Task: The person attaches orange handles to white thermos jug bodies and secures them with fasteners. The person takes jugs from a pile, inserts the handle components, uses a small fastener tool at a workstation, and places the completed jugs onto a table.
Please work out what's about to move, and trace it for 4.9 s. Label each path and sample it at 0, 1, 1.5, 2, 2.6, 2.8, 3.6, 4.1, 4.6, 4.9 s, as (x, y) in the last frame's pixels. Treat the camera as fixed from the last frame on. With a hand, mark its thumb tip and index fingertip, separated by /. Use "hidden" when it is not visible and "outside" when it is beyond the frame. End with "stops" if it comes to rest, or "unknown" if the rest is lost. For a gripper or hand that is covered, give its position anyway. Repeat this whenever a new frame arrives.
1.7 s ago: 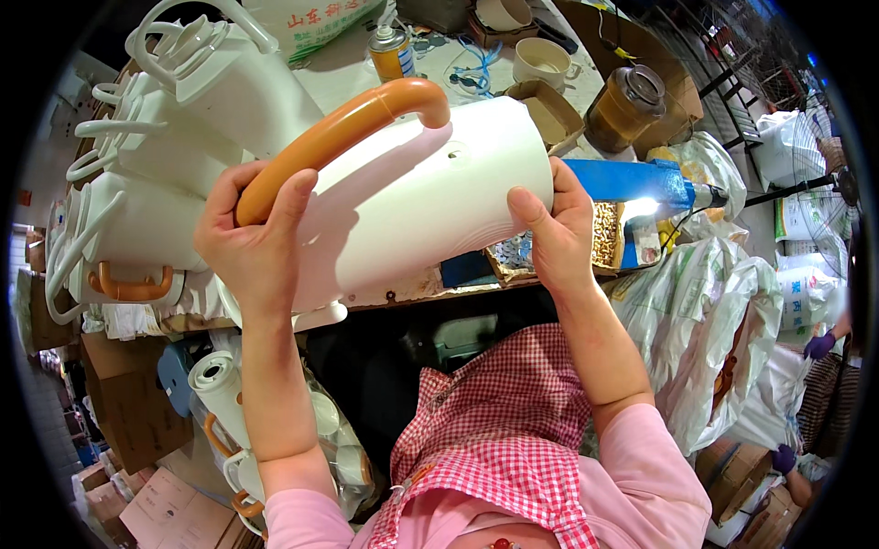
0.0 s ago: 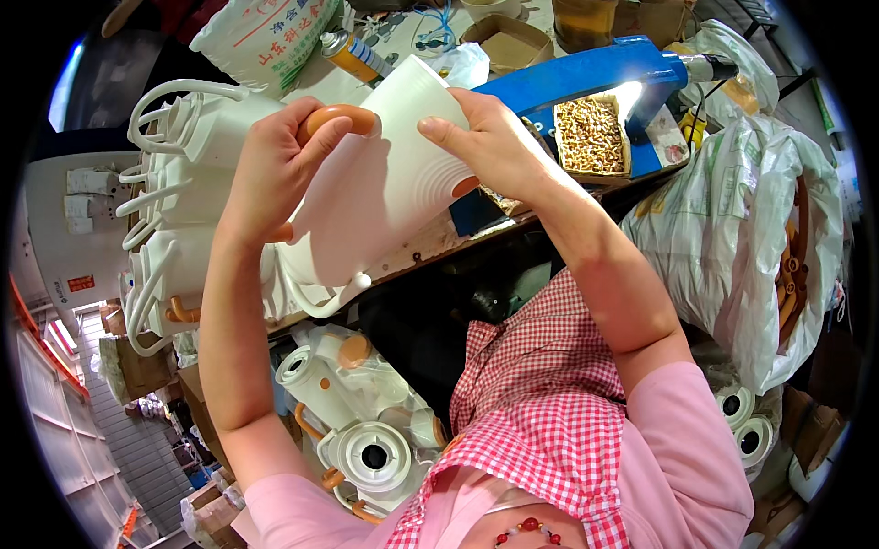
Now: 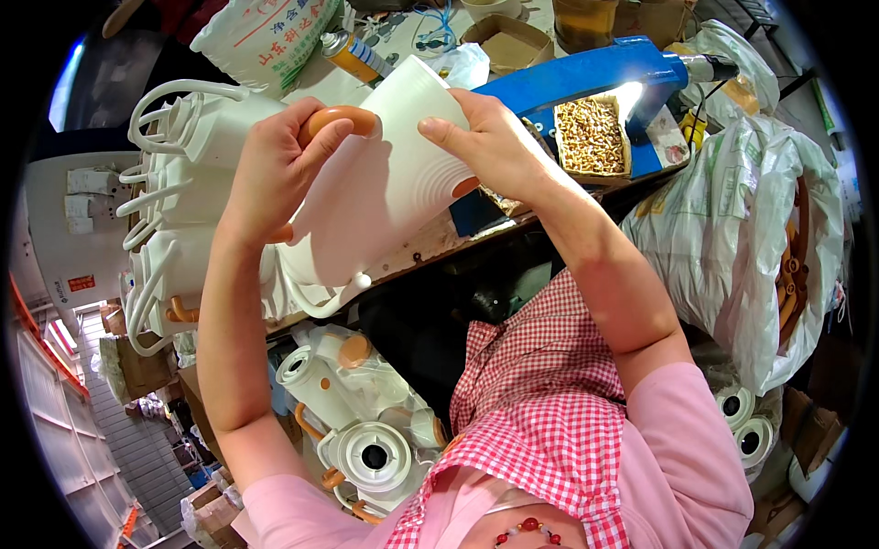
white thermos jug with orange handle: (374, 185) (413, 173) (421, 202) (486, 321) (556, 333) (552, 365) (509, 354) (483, 355) (511, 350) (579, 400)
round white base cap: hidden hidden (755, 420) (730, 403) (739, 408) (639, 350) (529, 273) (574, 263) (516, 244) (591, 249)
left hand: (347, 120)/(337, 131) (357, 116)/(349, 120) (312, 123)/(319, 123) (349, 331)/(361, 293) (456, 352)/(438, 299) (449, 398)/(438, 341) (464, 409)/(449, 371) (473, 412)/(460, 370) (471, 386)/(451, 341) (505, 389)/(495, 339)
right hand: (422, 123)/(421, 110) (428, 123)/(438, 122) (471, 182)/(503, 147) (735, 415)/(749, 424) (723, 410)/(746, 399) (643, 313)/(651, 295) (581, 324)/(582, 240) (607, 339)/(603, 267) (505, 284)/(527, 239) (537, 255)/(573, 237)

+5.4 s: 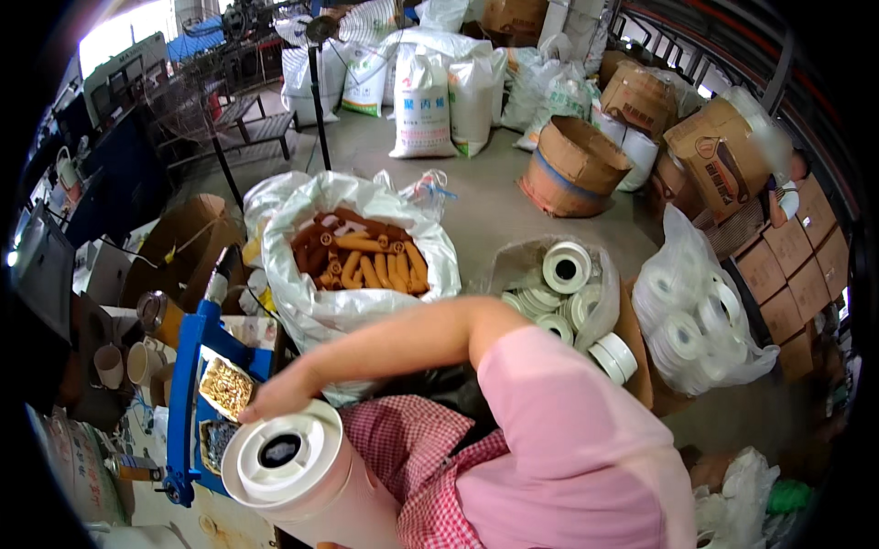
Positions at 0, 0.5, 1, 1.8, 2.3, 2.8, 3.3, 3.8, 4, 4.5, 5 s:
white thermos jug with orange handle: (336, 501) outside hidden hidden hidden hidden hidden hidden hidden hidden hidden
round white base cap: (282, 456) (261, 472) outside outside stops
clear plastic bag with food: (158, 463) (158, 463) (158, 463) (166, 457) (128, 476) (171, 547) (324, 518) (288, 525) (225, 482) (376, 337) hidden
left hand: (341, 534)/(305, 519) outside outside (179, 467)/(153, 462) (145, 485)/(124, 486) (205, 543)/(151, 525) outside (293, 538)/(261, 509) (270, 504)/(246, 486) (341, 479)/(312, 443) (162, 548)/(136, 546)
right hand: (238, 418)/(257, 428) (197, 379)/(200, 416) (277, 509)/(277, 516) (238, 450)/(239, 451) (230, 435)/(232, 437) (172, 495)/(157, 495) (269, 532)/(246, 525) (259, 463)/(242, 468) (270, 469)/(242, 447) (354, 337)/(339, 312) (376, 142)/(383, 114)

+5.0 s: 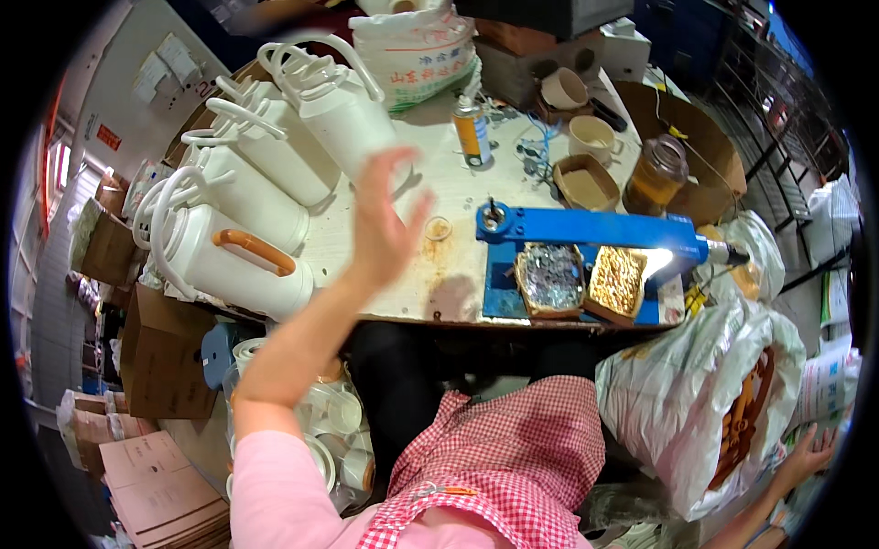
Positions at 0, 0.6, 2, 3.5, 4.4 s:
white thermos jug body: (350, 126) (332, 189) (468, 423) (477, 419) (481, 418)
left hand: (421, 192)/(406, 153) (233, 162)/(214, 161) (368, 388)/(373, 368) (373, 387)/(374, 364) (378, 384)/(380, 366)

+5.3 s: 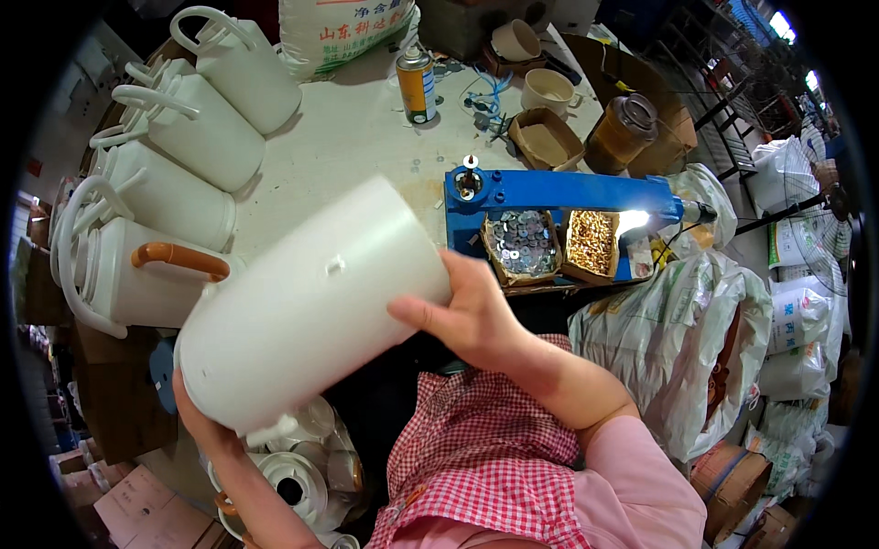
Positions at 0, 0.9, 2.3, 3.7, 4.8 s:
white thermos jug body: (313, 305) (525, 192) (514, 178) (550, 199) (527, 214)
orange plastic handle: hidden hidden (724, 323) (507, 417) (600, 201)
left hand: (180, 365)/(193, 343) (378, 174)/(397, 171) (436, 153)/(428, 119) (485, 169)/(466, 128) (515, 176)/(486, 134)
right hand: (402, 289)/(403, 246) (650, 208)/(642, 187) (718, 331)/(731, 322) (532, 438)/(520, 418) (496, 119)/(522, 138)

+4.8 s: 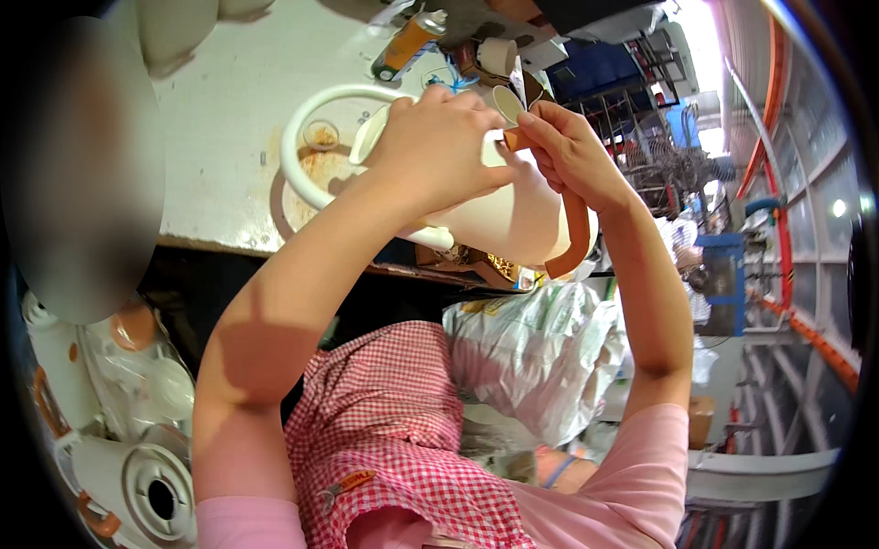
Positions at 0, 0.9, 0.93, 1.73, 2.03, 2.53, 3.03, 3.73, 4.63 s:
white thermos jug body: (494, 206) (518, 213) (519, 212) (501, 202) (498, 210) (516, 192) (263, 278) (302, 305) (293, 303)
orange plastic handle: (574, 220) (542, 159) (542, 158) (493, 137) (559, 162) (554, 92) (161, 162) (221, 250) (201, 236)
small brass screw: hidden hidden hidden hidden hidden hidden hidden (457, 155) (445, 137)
left hand: (501, 170)/(489, 123) (504, 178)/(487, 133) (504, 179)/(487, 135) (481, 172)/(477, 124) (509, 170)/(526, 126) (540, 91)/(508, 69) (98, 228)/(92, 196) (182, 300)/(142, 269) (152, 301)/(124, 263)
right hand: (521, 118)/(526, 143) (498, 132)/(532, 129) (498, 134)/(533, 130) (503, 115)/(521, 105) (584, 218)/(573, 211) (595, 247)/(586, 242) (484, 240)/(484, 240) (506, 160)/(502, 150) (484, 141)/(475, 133)

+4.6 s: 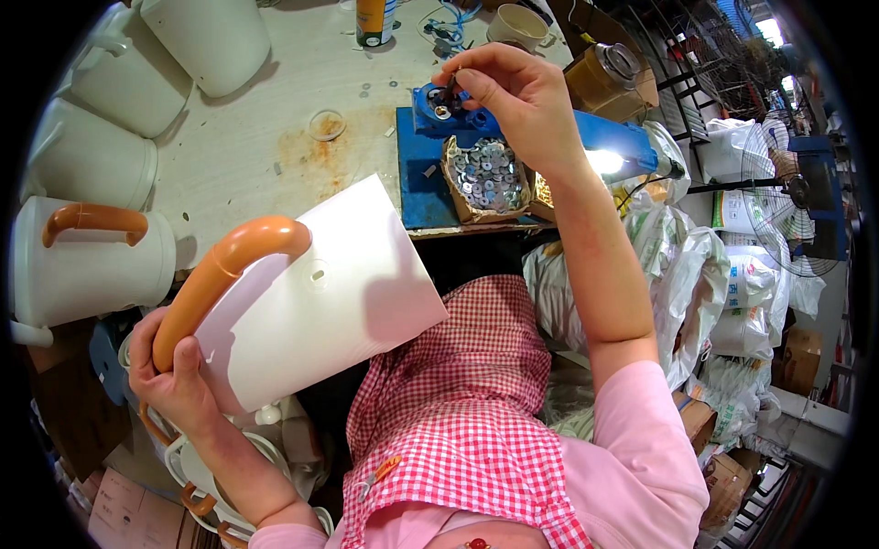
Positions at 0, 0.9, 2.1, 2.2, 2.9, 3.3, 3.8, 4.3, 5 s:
white thermos jug body: (319, 299) (322, 297) (319, 295) (316, 294) (390, 116) (399, 114) (391, 124) (405, 119) (402, 129)
orange plastic handle: (220, 270) (222, 270) (224, 271) (220, 270) (324, 16) (344, 20) (404, 20) (411, 34) (415, 42)
small metal washer: hidden (474, 179) (458, 72) (460, 74) hidden hidden hidden hidden hidden
left hand: (187, 337)/(170, 311) (188, 339)/(169, 313) (190, 334)/(174, 313) (189, 333)/(174, 313) (275, 53)/(238, 40) (302, 42)/(263, 33) (420, 30)/(394, 18) (441, 50)/(405, 49) (439, 61)/(403, 43)
right hand: (458, 74)/(446, 69) (487, 189)/(480, 183) (476, 86)/(479, 86) (485, 84)/(490, 83) (508, 110)/(486, 92) (507, 110)/(484, 96) (496, 103)/(473, 90) (480, 102)/(454, 90) (484, 101)/(459, 86)

